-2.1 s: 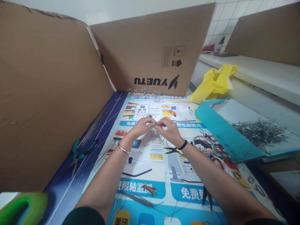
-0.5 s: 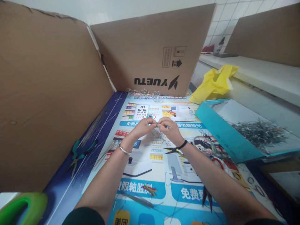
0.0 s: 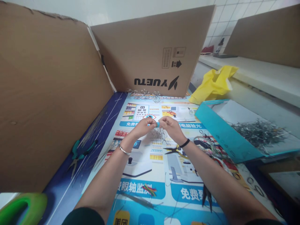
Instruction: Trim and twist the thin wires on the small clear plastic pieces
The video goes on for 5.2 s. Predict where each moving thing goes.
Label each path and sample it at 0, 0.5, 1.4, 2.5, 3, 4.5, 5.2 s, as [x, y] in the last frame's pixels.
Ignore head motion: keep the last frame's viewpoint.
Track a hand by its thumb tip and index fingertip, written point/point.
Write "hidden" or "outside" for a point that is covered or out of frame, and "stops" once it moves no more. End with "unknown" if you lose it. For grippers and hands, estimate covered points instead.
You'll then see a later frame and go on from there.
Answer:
small clear plastic piece with thin wires: [157, 130] [157, 130] [158, 131] [158, 130] [158, 130] [151, 135] [155, 141]
left hand: [156, 125]/[156, 128] [156, 125]/[156, 127] [156, 125]/[156, 127] [155, 126]/[155, 129] [155, 126]/[156, 129] [147, 134]/[149, 135] [152, 140]/[151, 144]
right hand: [160, 122]/[160, 124] [157, 127]/[159, 126] [161, 126]/[161, 126] [159, 126]/[158, 127] [159, 126]/[159, 128] [153, 129]/[153, 131] [156, 135]/[155, 137]

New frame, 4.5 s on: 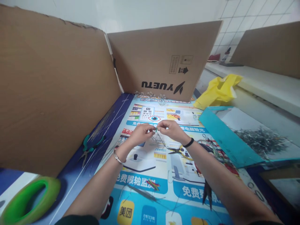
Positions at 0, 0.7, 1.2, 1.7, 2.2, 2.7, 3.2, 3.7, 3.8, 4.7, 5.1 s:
small clear plastic piece with thin wires: [157, 134] [160, 140] [158, 141] [156, 144] stops
left hand: [153, 133]/[155, 134] [158, 139]/[157, 142] [158, 137]/[157, 140] [155, 142]/[156, 145] [154, 144]/[154, 146] stops
right hand: [159, 129]/[159, 131] [162, 135]/[161, 136] [161, 138]/[160, 140] [159, 143]/[157, 145] [158, 144]/[155, 145] [158, 144]/[156, 145] [158, 144]/[157, 146] [159, 145]/[157, 146] [158, 145]/[157, 146] [159, 144]/[157, 144] [157, 144]/[156, 143]

